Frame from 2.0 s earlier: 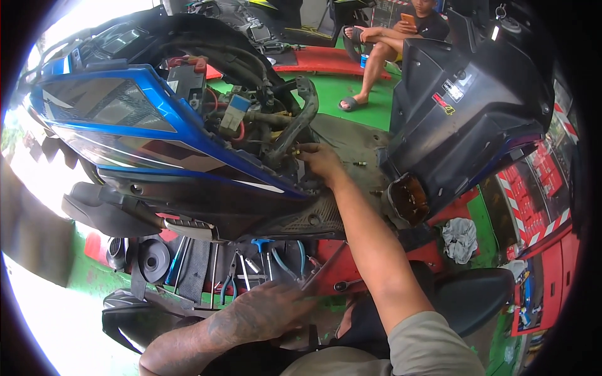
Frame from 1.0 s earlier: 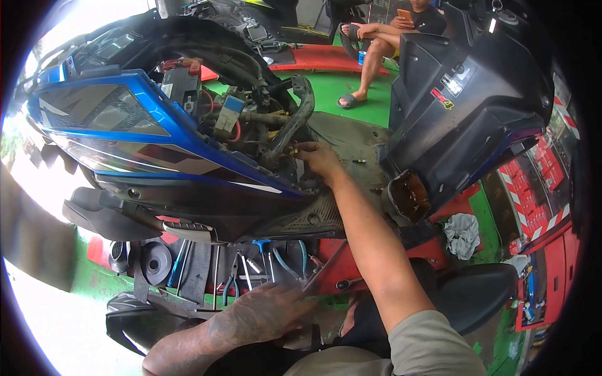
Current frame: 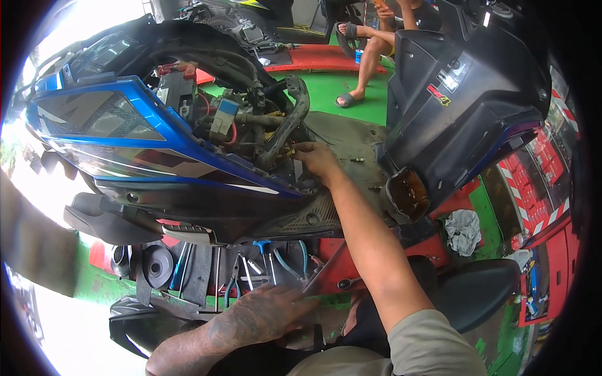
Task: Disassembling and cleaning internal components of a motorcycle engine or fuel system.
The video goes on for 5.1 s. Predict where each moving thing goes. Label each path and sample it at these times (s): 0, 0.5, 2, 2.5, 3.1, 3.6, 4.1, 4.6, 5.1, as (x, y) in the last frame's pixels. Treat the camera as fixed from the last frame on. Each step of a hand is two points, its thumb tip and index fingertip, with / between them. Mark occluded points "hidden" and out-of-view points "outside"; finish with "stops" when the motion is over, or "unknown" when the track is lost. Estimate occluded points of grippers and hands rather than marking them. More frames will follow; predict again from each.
left hand: (298, 326)/(315, 301) (297, 326)/(312, 302) (256, 289)/(258, 275) (241, 289)/(239, 269) (244, 289)/(246, 266) (254, 292)/(248, 272) (254, 293)/(252, 268) (256, 294)/(254, 268) (255, 297)/(249, 270)

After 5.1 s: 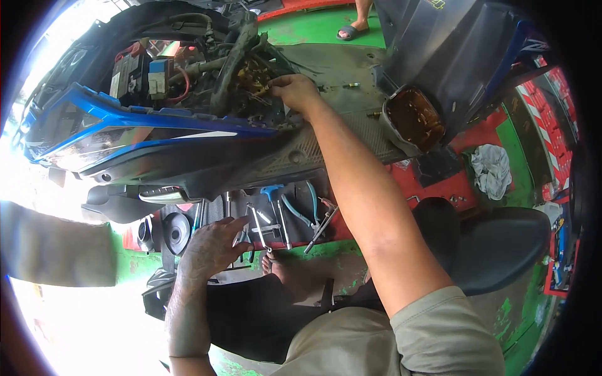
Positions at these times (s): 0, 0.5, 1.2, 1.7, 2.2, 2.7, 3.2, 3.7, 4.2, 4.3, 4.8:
right hand: (269, 91)/(267, 86) (261, 65)/(262, 62) (251, 60)/(252, 58) (252, 61)/(251, 59) (254, 60)/(251, 57) (272, 93)/(271, 86) (272, 90)/(273, 84) stops

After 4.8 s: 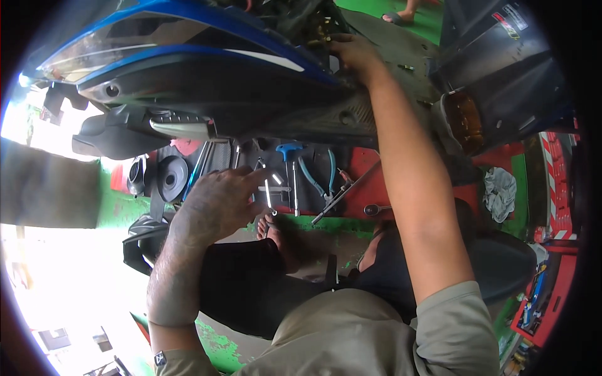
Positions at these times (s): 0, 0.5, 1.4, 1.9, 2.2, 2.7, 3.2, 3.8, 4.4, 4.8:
steel feeler gauge set: (277, 189) (277, 189) (277, 189) (277, 189) (274, 187) (270, 183) (266, 178) (178, 237) (210, 219) (175, 203)
left hand: (266, 209)/(268, 172) (238, 192)/(244, 167) (116, 171)/(113, 182) (224, 216)/(224, 207) (269, 195)/(266, 179) (263, 182)/(263, 170) (258, 181)/(263, 180) (180, 250)/(179, 243) (207, 232)/(206, 232) (182, 220)/(183, 217)
right hand: (324, 43)/(324, 41) (362, 62)/(368, 61) (341, 230)/(341, 220) (338, 229)/(338, 218) (310, 194)/(310, 184) (301, 175)/(299, 171) (269, 178)/(271, 173) (291, 186)/(288, 179) (289, 187)/(284, 181) (287, 185)/(282, 180)

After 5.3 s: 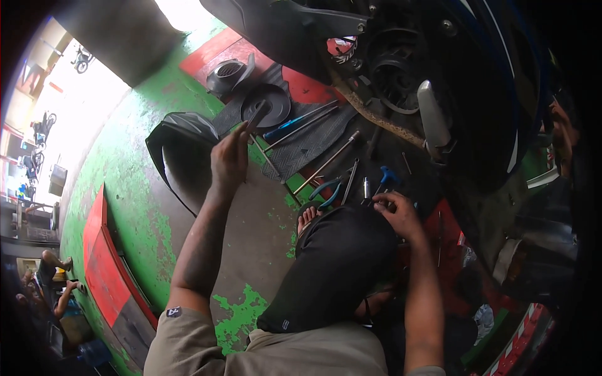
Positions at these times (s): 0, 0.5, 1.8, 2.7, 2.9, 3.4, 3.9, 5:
steel feeler gauge set: (255, 118) (309, 150) hidden (455, 167) (475, 170) (481, 172) (490, 185) (490, 189)
left hand: (252, 142)/(255, 133) (280, 151)/(288, 150) outside/(484, 363) (463, 335)/(489, 311) (490, 328)/(525, 291) unknown
right hand: (376, 207)/(375, 200) (369, 180)/(366, 163) (487, 172)/(481, 161) (476, 184)/(479, 174) (488, 186)/(493, 176) (492, 190)/(500, 179) (504, 201)/(515, 190) (509, 200)/(501, 188)

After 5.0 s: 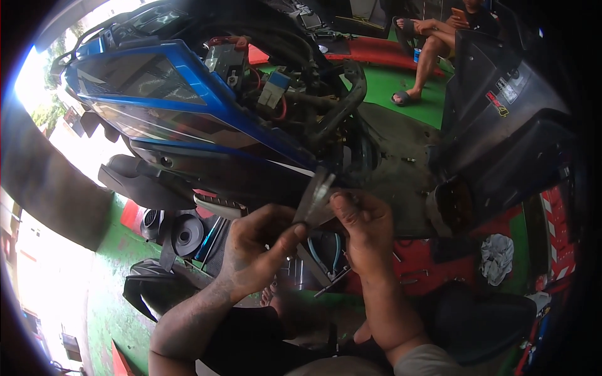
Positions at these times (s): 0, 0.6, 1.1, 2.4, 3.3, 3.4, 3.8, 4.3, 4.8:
steel feeler gauge set: (310, 209) (296, 208) (284, 208) hidden hidden hidden hidden (452, 110) (434, 146)
left hand: (302, 231)/(297, 223) (291, 230)/(282, 220) (287, 227)/(278, 211) unknown
right hand: (337, 199)/(329, 194) (357, 199)/(348, 205) (360, 192)/(353, 195) unknown

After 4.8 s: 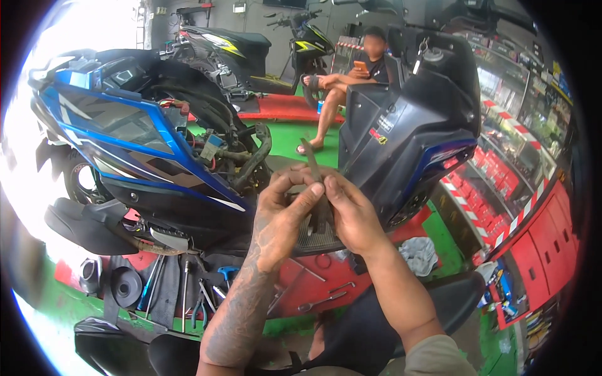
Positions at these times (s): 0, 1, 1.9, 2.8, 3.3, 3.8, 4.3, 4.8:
left hand: (318, 189)/(316, 188) (176, 197)/(167, 179) (150, 189)/(143, 173) (161, 188)/(149, 176) (163, 189)/(151, 176) (182, 194)/(172, 177) (155, 184)/(143, 170) (157, 183)/(148, 174)
right hand: (333, 176)/(305, 172) (262, 185)/(257, 184) (239, 176)/(234, 173) (249, 190)/(245, 183) (248, 179)/(245, 173) (245, 174)/(241, 169) (242, 178)/(237, 173) (241, 178)/(236, 173)

